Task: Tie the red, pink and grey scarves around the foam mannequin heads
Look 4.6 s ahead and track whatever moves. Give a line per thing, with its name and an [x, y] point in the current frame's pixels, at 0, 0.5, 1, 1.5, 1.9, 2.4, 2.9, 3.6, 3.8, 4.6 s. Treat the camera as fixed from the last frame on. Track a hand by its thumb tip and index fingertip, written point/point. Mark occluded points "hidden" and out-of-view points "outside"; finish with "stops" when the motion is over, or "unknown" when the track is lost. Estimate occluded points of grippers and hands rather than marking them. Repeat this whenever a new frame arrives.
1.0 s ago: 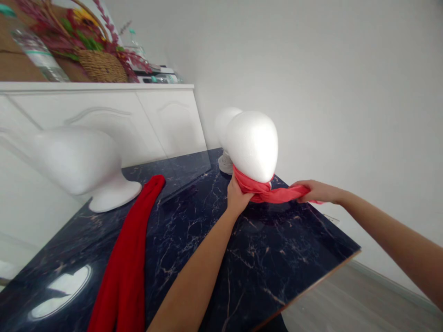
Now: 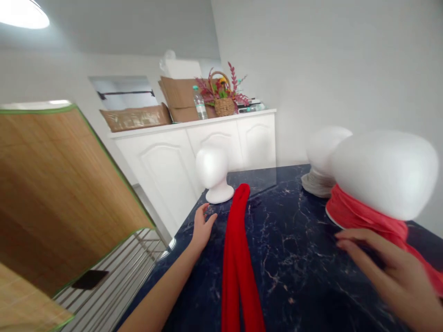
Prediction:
white foam mannequin head: [213, 171] [213, 171] [212, 172] [213, 169] [230, 183] [283, 220] [288, 234] stops
red scarf: [238, 258] [238, 258] [235, 234] [230, 230] [404, 291] hidden hidden hidden hidden [340, 274]
left hand: [214, 212]/[208, 204] [218, 192]/[202, 186] [222, 192]/[212, 186] [227, 193]/[215, 186] [252, 225]/[228, 205] [295, 265]/[264, 242] [283, 304]/[242, 260] [326, 232]/[332, 188] [232, 111]/[214, 109] [219, 225]/[213, 227]
right hand: [322, 238]/[318, 231] [239, 189]/[250, 190] [242, 188]/[242, 188] [259, 177]/[259, 178] outside unknown

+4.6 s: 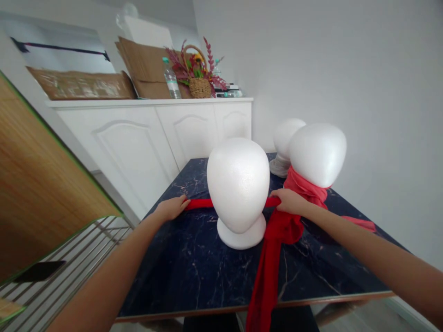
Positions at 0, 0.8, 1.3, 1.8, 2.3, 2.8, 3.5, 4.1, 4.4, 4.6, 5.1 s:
red scarf: [280, 226] [283, 222] [276, 234] [269, 255] [246, 256] [247, 256] [248, 249] [248, 246] [244, 242] [243, 245] [231, 252]
left hand: [192, 203]/[186, 206] [181, 194]/[179, 197] [178, 212]/[186, 207] [221, 249]/[225, 237] [240, 249]/[241, 233] [239, 244]/[242, 235] [240, 239]/[240, 229] [240, 244]/[245, 232] [227, 230]/[233, 226] [225, 252]/[230, 248] [204, 265]/[216, 261]
right hand: [280, 208]/[271, 203] [281, 191]/[284, 192] [278, 224]/[282, 226] [247, 241]/[253, 242] [240, 242]/[236, 236] [250, 245]/[247, 242] [254, 233]/[246, 229] [263, 230]/[259, 229] [262, 227]/[261, 226] [265, 224]/[263, 223] [268, 222]/[263, 220]

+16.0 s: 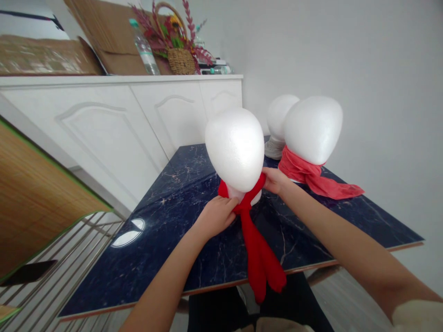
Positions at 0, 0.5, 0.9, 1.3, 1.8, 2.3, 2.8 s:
red scarf: [245, 210] [236, 208] [223, 209] [228, 210] [231, 207] [219, 194] [231, 196]
left hand: [232, 212]/[237, 210] [229, 209]/[230, 212] [215, 210]/[218, 211] [221, 211]/[224, 210] [220, 209]/[225, 208] [190, 203]/[193, 202] [177, 197]/[182, 200]
right hand: [256, 172]/[254, 168] [254, 176]/[250, 167] [259, 173]/[258, 166] [251, 202]/[252, 200] [263, 192]/[261, 191] [296, 163]/[298, 157] [308, 142]/[315, 144]

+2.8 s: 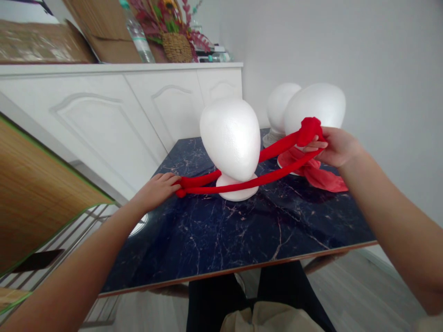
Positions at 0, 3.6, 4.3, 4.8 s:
red scarf: [228, 188] [264, 143] [259, 227] [47, 215]
right hand: [307, 133]/[314, 135] [239, 46]/[245, 87] unknown

